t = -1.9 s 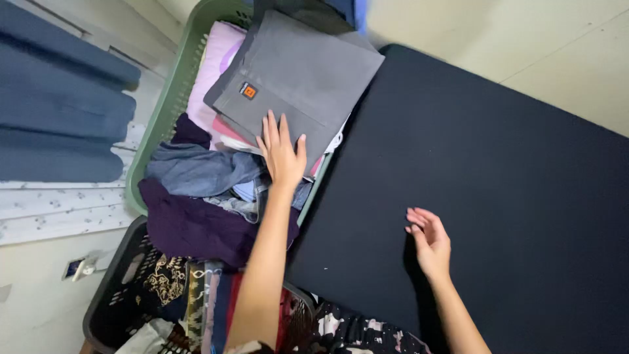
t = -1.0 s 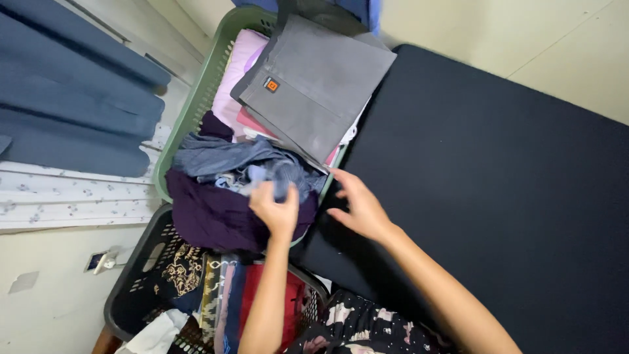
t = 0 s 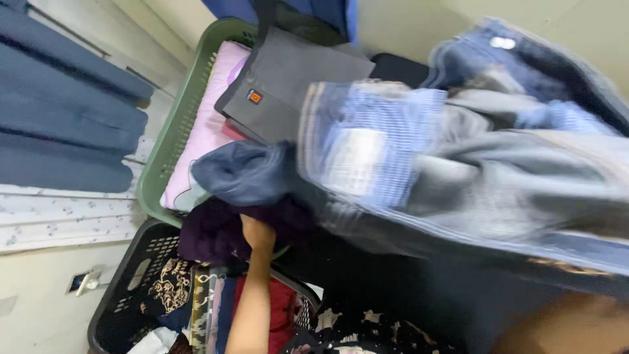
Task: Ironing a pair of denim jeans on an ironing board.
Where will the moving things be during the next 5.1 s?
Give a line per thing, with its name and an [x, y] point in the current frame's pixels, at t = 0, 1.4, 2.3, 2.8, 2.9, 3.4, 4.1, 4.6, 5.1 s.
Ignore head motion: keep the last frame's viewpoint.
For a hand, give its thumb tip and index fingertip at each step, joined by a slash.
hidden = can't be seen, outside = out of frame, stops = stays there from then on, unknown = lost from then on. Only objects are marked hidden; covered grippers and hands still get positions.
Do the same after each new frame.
blue denim jeans: [452, 167] outside outside outside outside [628, 227] [522, 227] [514, 225] [522, 220]
dark purple garment: [226, 228] [341, 245] stops
left hand: [265, 215]/[252, 206] [408, 207]/[409, 180] outside [566, 253]/[545, 241] outside [542, 158]/[524, 164] [347, 199]/[343, 189] [411, 204]/[371, 178] [411, 202]/[380, 190]
right hand: [522, 208]/[556, 183] outside outside outside outside outside outside [595, 264]/outside outside

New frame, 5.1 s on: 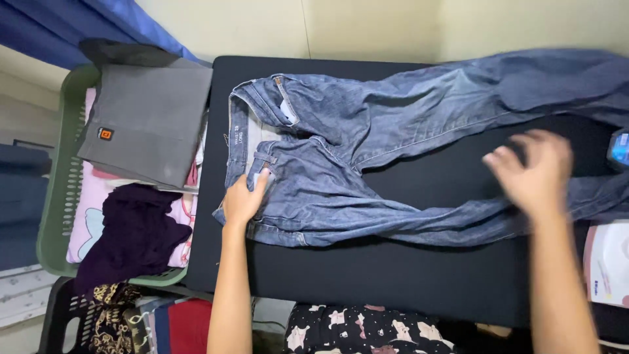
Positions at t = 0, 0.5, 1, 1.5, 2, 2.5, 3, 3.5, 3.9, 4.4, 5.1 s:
blue denim jeans: [359, 157] [368, 166] [376, 163] [380, 154] [383, 157] [383, 160] [388, 160] [390, 159] [388, 159] [389, 157] [383, 160]
left hand: [272, 179]/[248, 178] [293, 232]/[282, 206] [302, 191]/[297, 186] [306, 167]/[299, 167] [312, 172]/[308, 166] [317, 168]/[316, 161] [323, 167]/[324, 157] [325, 166]/[326, 157] [325, 159]/[330, 132] [328, 166]/[331, 156] [325, 166]/[329, 158]
right hand: [502, 155]/[526, 146] [471, 203]/[482, 198] [312, 174]/[305, 158] [323, 154]/[328, 145] [327, 157]/[331, 152] [332, 169]/[332, 163] [337, 163]/[335, 160] [333, 165]/[339, 153] [336, 168]/[343, 158] [341, 169]/[344, 161] [333, 168]/[338, 162]

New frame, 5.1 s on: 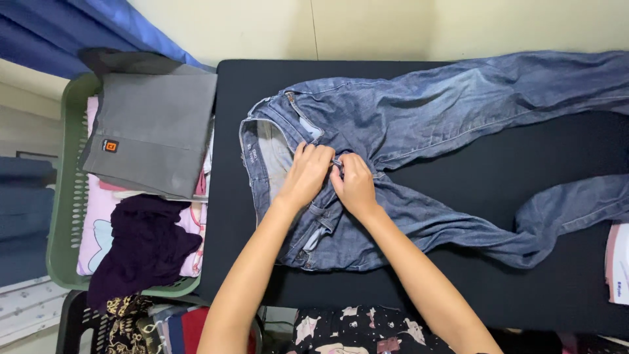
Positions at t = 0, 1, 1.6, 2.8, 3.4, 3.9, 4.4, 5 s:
blue denim jeans: [385, 159] [384, 162] [378, 164] [310, 140] [306, 153] [307, 153] [321, 154] [319, 158]
pink and white iron: [618, 264] [618, 264] [618, 264] [618, 264] outside outside outside outside
left hand: [328, 166]/[331, 159] [291, 180]/[279, 181] [285, 158]/[249, 157] [255, 185]/[262, 187] [248, 203]/[251, 209] [257, 204]/[264, 222] [250, 210]/[259, 215] [253, 212]/[244, 222]
right hand: [335, 168]/[340, 162] [470, 132]/[490, 138] [478, 118]/[486, 128] [584, 188]/[577, 197] outside outside [582, 195]/[596, 201] [577, 214]/[583, 223]

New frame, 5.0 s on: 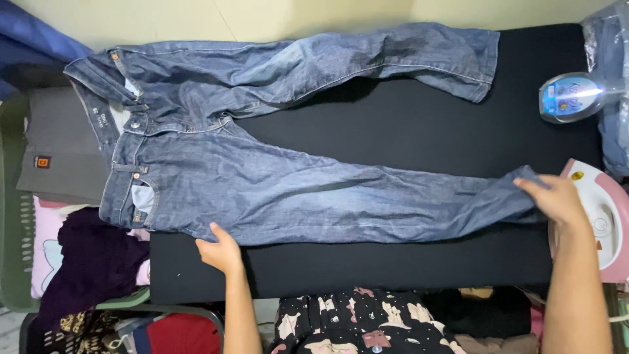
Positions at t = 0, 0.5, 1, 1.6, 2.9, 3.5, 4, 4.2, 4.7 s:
blue denim jeans: [270, 157] [275, 155] [284, 159] [282, 150] [283, 139] stops
clear spray bottle with blue label: [580, 96] [580, 96] [580, 96] [580, 96] [580, 96] [549, 89] [362, 221] [337, 250] [350, 259]
left hand: [214, 222]/[206, 234] [205, 231]/[212, 235] [226, 190]/[200, 187] [247, 134]/[217, 114] [383, 228]/[388, 195] [347, 185]/[318, 154] [285, 224]/[253, 210] [274, 224]/[238, 218] [255, 230]/[229, 227]
right hand: [524, 178]/[531, 186] [536, 211]/[551, 200] [530, 177]/[553, 175] [573, 139]/[573, 152] [511, 171]/[537, 153] [582, 86]/[592, 81] [354, 203]/[354, 180] [320, 225]/[318, 216] [343, 240]/[343, 235]

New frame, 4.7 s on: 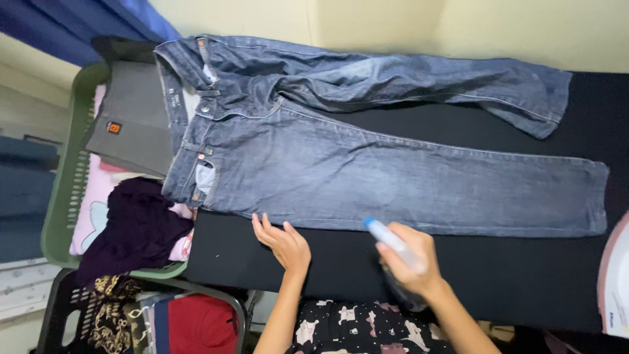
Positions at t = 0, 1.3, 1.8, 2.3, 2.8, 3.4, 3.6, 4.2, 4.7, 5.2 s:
blue denim jeans: [334, 143] [334, 143] [334, 143] [350, 144] [357, 141] stops
pink and white iron: [615, 275] [615, 275] [615, 275] [615, 275] outside [551, 208] [506, 206] [469, 189] [436, 200] [421, 187]
clear spray bottle with blue label: [399, 267] outside outside outside stops
left hand: [288, 222]/[264, 214] [347, 209]/[328, 192] [360, 235]/[338, 197] [300, 216]/[314, 194] [333, 230]/[321, 198] [372, 216]/[352, 184] [370, 215]/[349, 184] [367, 214]/[343, 183] [359, 211]/[340, 185] [355, 210]/[337, 186]
right hand: [382, 247]/[381, 242] [597, 264]/[590, 256] outside [573, 216]/[604, 232] outside [551, 218]/[561, 200] [499, 211]/[504, 197] [459, 194]/[465, 181] [429, 209]/[431, 194] [412, 186]/[413, 178]

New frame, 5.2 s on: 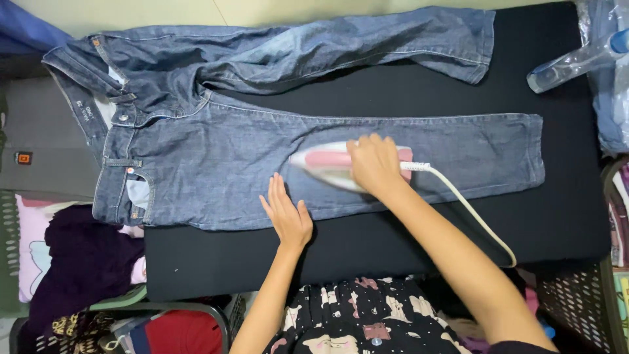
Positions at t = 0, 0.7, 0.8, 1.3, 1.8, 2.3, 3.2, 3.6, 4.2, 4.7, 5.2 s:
pink and white iron: [352, 165] [479, 155] [482, 155] [465, 134] [400, 147] [353, 147] [334, 138] [328, 131] [320, 152] [341, 177] [331, 204]
left hand: [302, 199]/[279, 178] [375, 180]/[349, 149] [379, 182]/[350, 149] [377, 184]/[347, 150] [318, 159]/[308, 132] [279, 140]/[275, 125] [263, 124]/[268, 113] [258, 121]/[265, 110] stops
right hand: [354, 163]/[354, 154] [433, 164]/[464, 154] [437, 170]/[468, 157] [418, 145]/[454, 140] [367, 153]/[399, 141] [325, 150]/[356, 142] [306, 143]/[323, 123] [303, 135]/[321, 116] [295, 165]/[314, 148] [319, 193]/[341, 175] [309, 226]/[330, 207]

